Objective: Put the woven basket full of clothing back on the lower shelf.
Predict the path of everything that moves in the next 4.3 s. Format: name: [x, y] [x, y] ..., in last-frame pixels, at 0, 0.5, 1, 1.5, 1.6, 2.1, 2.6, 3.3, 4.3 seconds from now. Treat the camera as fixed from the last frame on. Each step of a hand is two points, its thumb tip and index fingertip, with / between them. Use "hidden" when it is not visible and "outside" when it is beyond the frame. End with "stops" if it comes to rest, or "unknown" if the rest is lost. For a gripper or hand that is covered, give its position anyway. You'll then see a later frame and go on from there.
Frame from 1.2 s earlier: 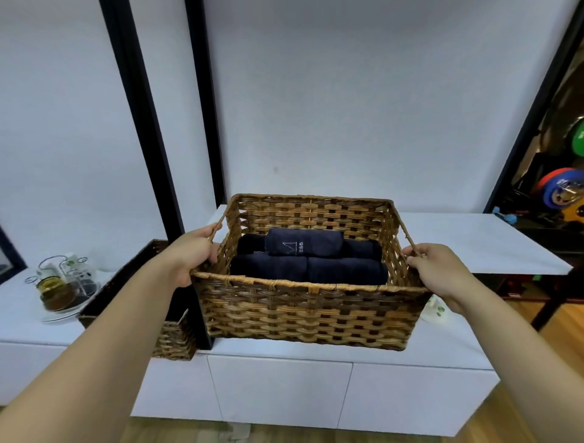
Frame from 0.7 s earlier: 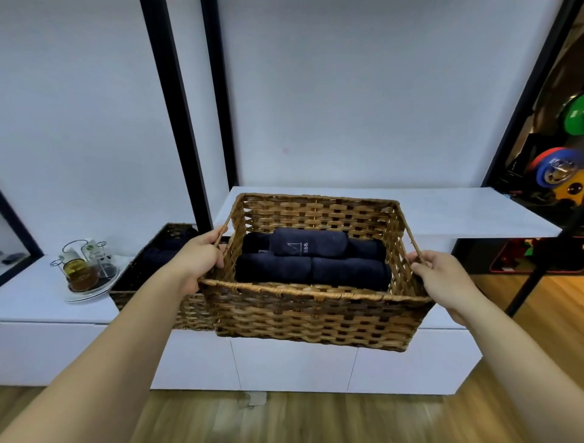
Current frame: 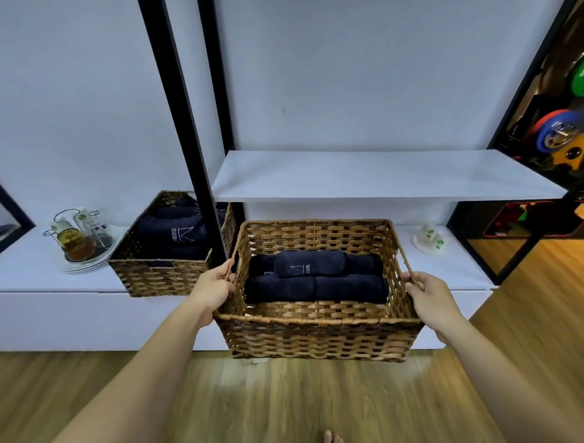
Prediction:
woven basket with rolled dark clothing: [318, 289] [322, 276] [313, 261] [309, 252] [309, 252] [308, 249] [315, 245] [320, 241] [322, 241]
left hand: [227, 297]/[232, 265] [257, 284]/[258, 268] [260, 264]/[261, 255] [254, 258]/[256, 251] [255, 256]/[256, 251] [278, 282]/[253, 268] [281, 267]/[264, 256] [288, 246]/[272, 239] [289, 239]/[277, 236]
right hand: [411, 282]/[400, 276] [389, 271]/[382, 267] [371, 259]/[367, 258] [364, 255]/[362, 254] [364, 255]/[364, 255] [345, 276]/[366, 261] [353, 267]/[370, 259] [354, 245]/[366, 241] [353, 237]/[363, 237]

